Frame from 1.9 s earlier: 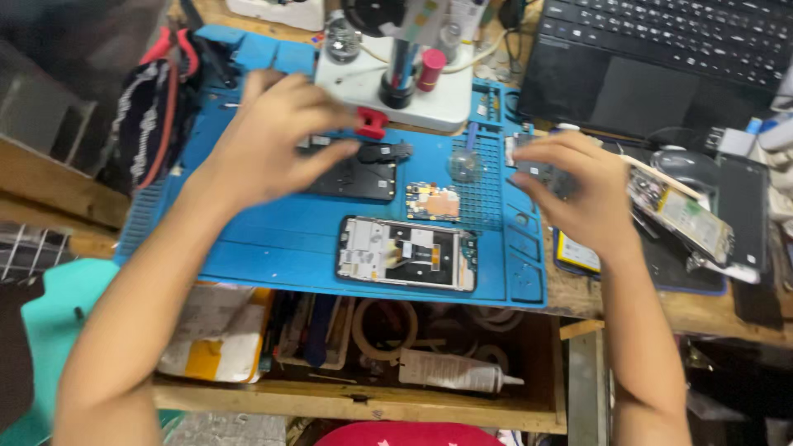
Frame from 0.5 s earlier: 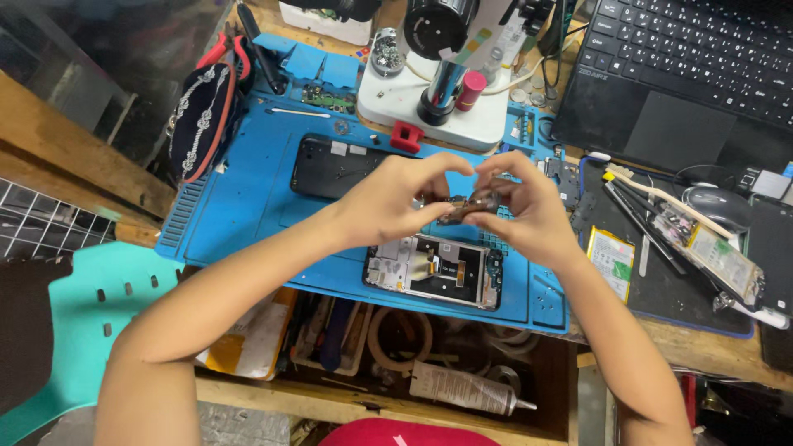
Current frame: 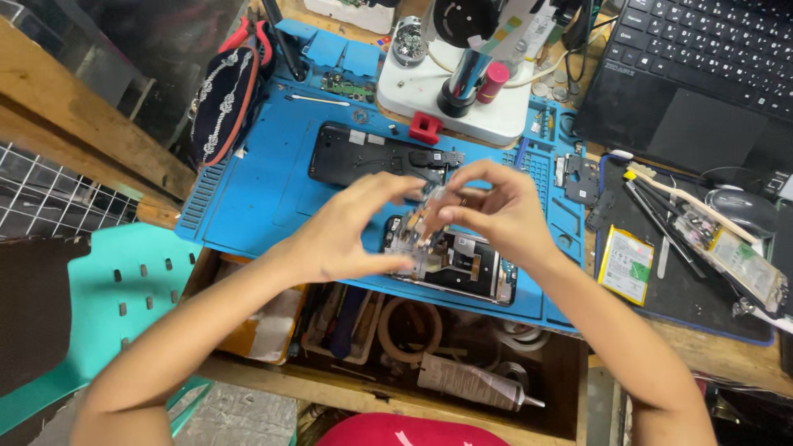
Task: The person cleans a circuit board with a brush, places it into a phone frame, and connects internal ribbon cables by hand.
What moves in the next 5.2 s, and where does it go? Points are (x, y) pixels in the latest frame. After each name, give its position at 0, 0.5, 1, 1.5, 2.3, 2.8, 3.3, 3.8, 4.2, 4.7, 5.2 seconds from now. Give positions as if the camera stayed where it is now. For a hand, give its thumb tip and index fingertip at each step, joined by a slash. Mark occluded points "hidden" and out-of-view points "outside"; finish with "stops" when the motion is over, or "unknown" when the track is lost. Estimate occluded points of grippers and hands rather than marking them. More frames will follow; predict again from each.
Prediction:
phone circuit board with copper shield: (421, 230) (403, 248) (405, 252) (404, 252) stops
left hand: (408, 266)/(417, 184) (387, 282)/(408, 199) (382, 282)/(407, 208) (380, 282)/(406, 212) (376, 283)/(403, 208) (377, 282)/(402, 207) (387, 278)/(398, 243) (386, 266)/(397, 241) (374, 261)/(384, 247) (369, 262)/(380, 251) (368, 261)/(374, 249)
right hand: (447, 214)/(454, 190) (421, 243)/(418, 220) (420, 243)/(417, 221) (419, 242)/(416, 220) (409, 253)/(408, 227) (407, 261)/(407, 231) (407, 269)/(405, 236) stops

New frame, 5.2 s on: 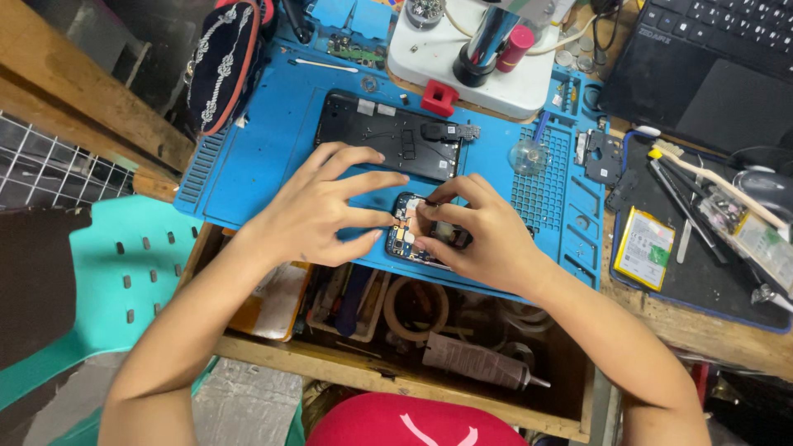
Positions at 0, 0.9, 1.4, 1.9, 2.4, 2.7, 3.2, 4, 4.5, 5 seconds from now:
left hand: (379, 237)/(385, 225) (377, 239)/(388, 224) (376, 240)/(392, 223) (378, 239)/(389, 225) (377, 239)/(389, 225) (377, 239)/(390, 225) (377, 238)/(390, 224) (378, 238)/(389, 224) (379, 239)/(392, 223) (405, 261)/(428, 224)
right hand: (420, 246)/(421, 215) (421, 246)/(422, 217) (449, 217)/(442, 193) (486, 258)/(475, 237) (479, 275)/(468, 241) (468, 275)/(449, 236) (466, 260)/(443, 227) (469, 253)/(447, 222) (466, 255)/(441, 220) (457, 258)/(441, 217)

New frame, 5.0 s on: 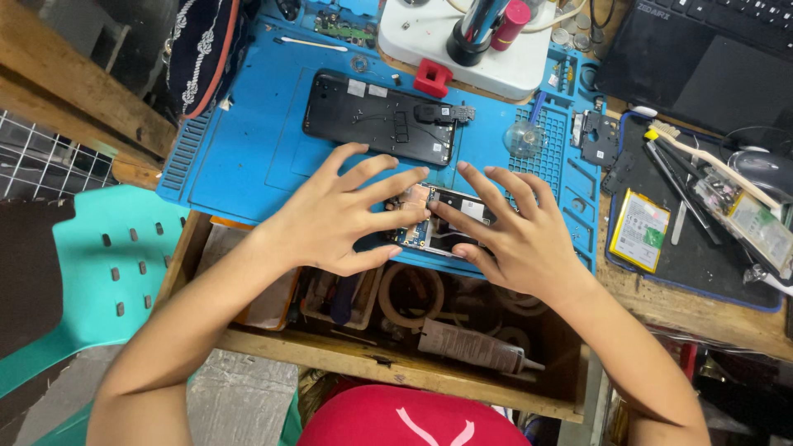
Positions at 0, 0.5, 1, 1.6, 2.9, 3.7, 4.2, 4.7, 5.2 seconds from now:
left hand: (398, 249)/(422, 210) (396, 254)/(421, 210) (401, 244)/(418, 215) (397, 234)/(414, 215) stops
right hand: (452, 245)/(436, 203) (455, 248)/(435, 208) (453, 246)/(435, 209) (454, 242)/(437, 213) (460, 237)/(432, 214) (457, 233)/(428, 213) (463, 224)/(436, 209) (467, 228)/(433, 210) (434, 212)/(435, 190)

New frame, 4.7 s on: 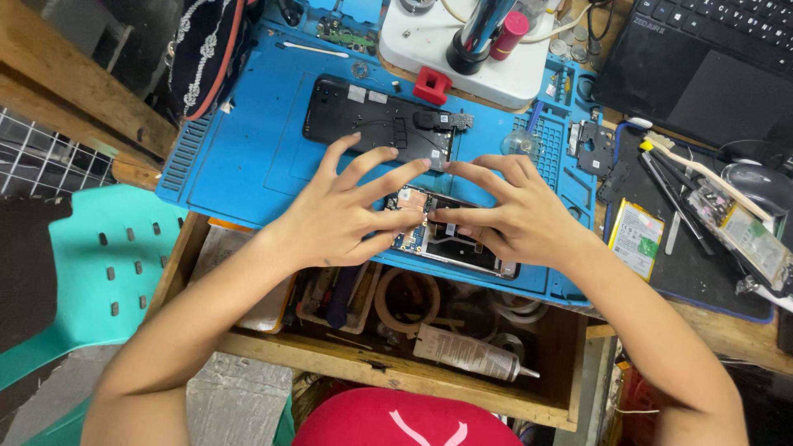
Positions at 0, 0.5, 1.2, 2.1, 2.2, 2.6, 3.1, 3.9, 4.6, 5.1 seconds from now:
left hand: (397, 233)/(414, 219) (397, 232)/(416, 220) (397, 237)/(420, 223) (398, 237)/(420, 219) (398, 236)/(420, 218) (402, 244)/(430, 213) (399, 244)/(426, 212) (401, 254)/(419, 222) (396, 253)/(422, 226) (403, 251)/(422, 221)
right hand: (468, 233)/(435, 215) (436, 217)/(437, 196) (435, 218)/(436, 202) (433, 220)/(436, 204) (439, 219)/(437, 196) (468, 247)/(444, 229) (453, 268)/(430, 228) (452, 268)/(426, 230) (449, 277)/(427, 231) (458, 269)/(433, 231)

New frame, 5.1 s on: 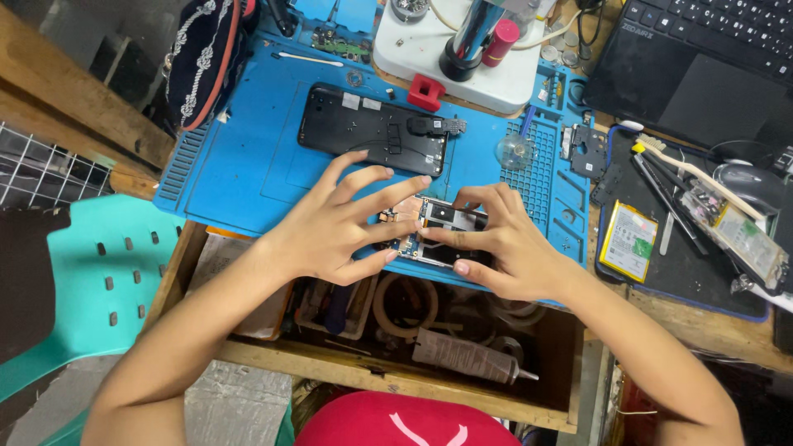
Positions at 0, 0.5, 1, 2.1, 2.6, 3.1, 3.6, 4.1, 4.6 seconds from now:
left hand: (397, 253)/(416, 223) (398, 249)/(416, 216) (398, 249)/(411, 222) (404, 263)/(410, 237) (409, 264)/(414, 242) (423, 258)/(417, 242) (423, 258)/(416, 242) (421, 257)/(418, 239) (423, 257)/(422, 232)
right hand: (452, 270)/(428, 232) (441, 287)/(428, 234) (435, 293)/(428, 232) (632, 241)/(636, 226) (616, 243)/(618, 226) (616, 242)/(619, 227) (622, 237)/(636, 227) (599, 207)/(677, 139) (598, 207)/(660, 136)

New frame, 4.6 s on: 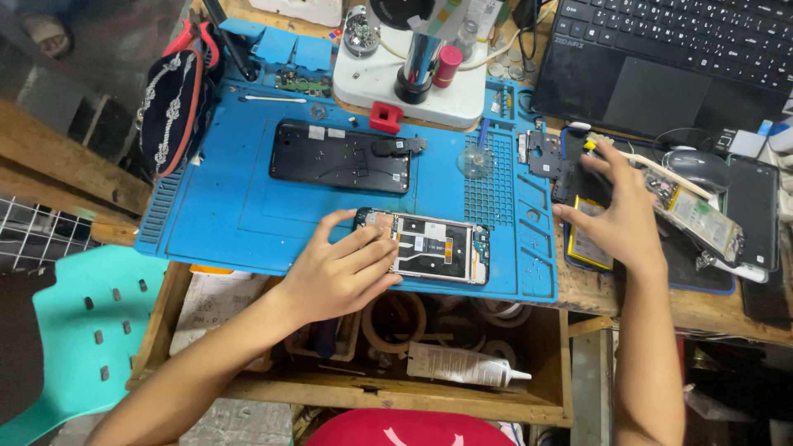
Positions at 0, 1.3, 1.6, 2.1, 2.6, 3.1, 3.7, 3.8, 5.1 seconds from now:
black phone speaker module: (398, 146) (398, 146) (398, 146) (399, 149) (446, 150) (493, 164) (467, 181) stops
small black plastic strip: (566, 183) (582, 174) stops
left hand: (398, 277)/(394, 253) (395, 275)/(390, 254) (396, 281)/(388, 259) (394, 283)/(387, 258) (390, 276)/(384, 254) (398, 228)/(401, 207) (465, 186)/(464, 150) (466, 188)/(463, 149) (394, 146)/(395, 133)
right hand: (559, 212)/(600, 141) (570, 202)/(636, 132) (558, 195)/(597, 129) (419, 162)/(416, 135) (466, 164)/(465, 138) (511, 177)/(507, 148) (480, 197)/(485, 148) (477, 209)/(490, 142) (474, 209)/(462, 162)

